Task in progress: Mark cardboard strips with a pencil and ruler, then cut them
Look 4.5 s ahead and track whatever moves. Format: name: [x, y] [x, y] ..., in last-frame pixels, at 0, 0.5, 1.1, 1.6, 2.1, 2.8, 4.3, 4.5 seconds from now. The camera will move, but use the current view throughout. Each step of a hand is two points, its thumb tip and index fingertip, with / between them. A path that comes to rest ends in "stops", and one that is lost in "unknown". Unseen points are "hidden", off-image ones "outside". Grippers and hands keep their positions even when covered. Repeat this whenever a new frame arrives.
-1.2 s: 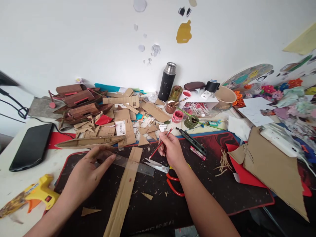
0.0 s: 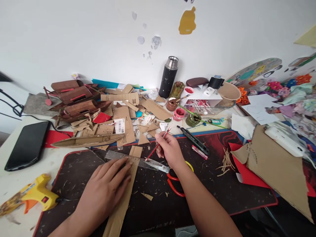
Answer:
red pencil: [157, 145] [157, 144] [156, 145] [154, 143] [149, 147] [147, 149] [153, 148] [153, 148]
right hand: [154, 133]/[158, 140] [152, 134]/[157, 142] [151, 134]/[156, 143] [149, 136]/[149, 146] [142, 142]/[142, 150] [139, 147]/[139, 152] [146, 144]/[147, 155] [147, 143]/[149, 155]

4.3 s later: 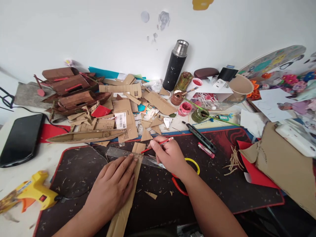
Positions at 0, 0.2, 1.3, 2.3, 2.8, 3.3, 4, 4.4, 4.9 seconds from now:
red pencil: [157, 145] [158, 145] [164, 138] [164, 137] [165, 139] [176, 134] [178, 133] [175, 134] [173, 135]
clear plastic ruler: [138, 159] [138, 158] [130, 171] [137, 169] [133, 174] [137, 176] [135, 179] [124, 169] [124, 161]
long cardboard strip: [129, 188] [129, 188] [129, 188] [126, 192] [124, 180] [124, 164] [131, 154] stops
left hand: [131, 173]/[137, 160] [131, 173]/[138, 160] [121, 173]/[133, 165] [123, 181]/[128, 165] [123, 185]/[128, 163] [119, 174]/[137, 158] [124, 179]/[130, 169] [119, 173]/[122, 162] [117, 159]/[121, 155]
right hand: [150, 141]/[151, 152] [151, 140]/[153, 153] [159, 131]/[157, 140] [159, 132]/[156, 141] [159, 132]/[158, 142] [172, 126]/[168, 136] [177, 124]/[172, 134] [171, 125]/[169, 137] [170, 126]/[167, 137]

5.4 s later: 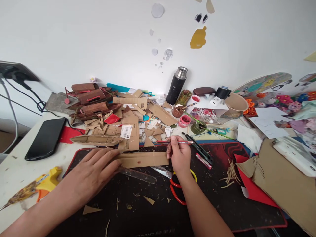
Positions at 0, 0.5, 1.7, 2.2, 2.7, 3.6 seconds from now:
red pencil: [174, 142] [169, 141] [155, 145] [145, 141] [138, 139] [140, 137]
clear plastic ruler: [129, 172] [123, 164] [73, 137] [50, 131] [53, 134] [58, 139]
long cardboard strip: [134, 159] [129, 153] [103, 152] [92, 148] [89, 146] [94, 145]
left hand: [114, 167]/[120, 165] [112, 159]/[117, 156] [59, 148]/[65, 143] [57, 140]/[60, 150] unknown
right hand: [172, 134]/[168, 143] [166, 136]/[162, 142] [141, 140]/[146, 151] [129, 137]/[136, 148] [123, 134]/[133, 146] [125, 133]/[136, 146]

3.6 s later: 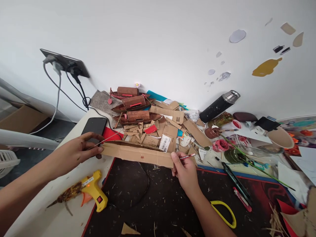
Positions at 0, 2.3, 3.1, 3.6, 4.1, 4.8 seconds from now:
red pencil: [183, 158] [172, 162] [173, 162] [174, 162] [185, 176] [198, 192]
clear plastic ruler: [104, 141] hidden [107, 137] [114, 132] [127, 124] [154, 141]
long cardboard strip: [136, 155] [133, 155] [134, 155] [131, 153] [133, 150] [158, 164]
right hand: [172, 152]/[173, 164] [166, 153]/[169, 165] [168, 152]/[170, 165] [168, 153]/[170, 164] [183, 163]/[179, 172] [197, 181]/[193, 188]

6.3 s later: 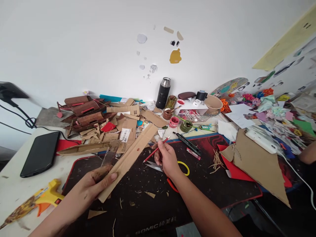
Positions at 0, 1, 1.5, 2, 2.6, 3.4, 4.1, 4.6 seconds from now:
clear plastic ruler: [108, 158] [112, 159] [87, 150] [89, 154] [125, 153] hidden [124, 177] [128, 175]
long cardboard strip: [129, 160] [139, 158] [127, 154] [116, 189] [137, 188] hidden [139, 190] [139, 190]
left hand: [120, 172]/[124, 175] [121, 177]/[115, 183] [103, 163]/[98, 170] [84, 166]/[79, 163] [119, 154]/[115, 159] unknown
right hand: [159, 140]/[153, 148] [153, 142]/[157, 155] [151, 143]/[157, 160] [159, 143]/[158, 152] [158, 144]/[156, 154] [158, 141]/[156, 151] stops

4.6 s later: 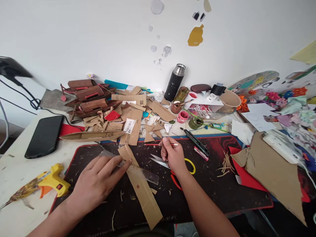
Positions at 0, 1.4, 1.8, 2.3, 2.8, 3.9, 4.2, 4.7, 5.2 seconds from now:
red pencil: [161, 145] [161, 145] [160, 146] [160, 146] [160, 146] [160, 146] [159, 149] [155, 153] [154, 152]
clear plastic ruler: [130, 168] [135, 180] stops
left hand: [116, 170]/[131, 162] [125, 176]/[133, 166] [128, 178]/[132, 166] [128, 179]/[134, 166] [128, 178]/[134, 166] [128, 178]/[133, 165] [128, 178]/[133, 165] [128, 177]/[132, 168] [127, 177]/[131, 169]
right hand: [163, 137]/[160, 146] [162, 138]/[159, 147] [161, 137]/[159, 147] [161, 138]/[159, 148] [161, 138]/[159, 148] [162, 137]/[160, 148] [161, 139]/[159, 151] [156, 142]/[156, 155] [156, 142]/[155, 154]

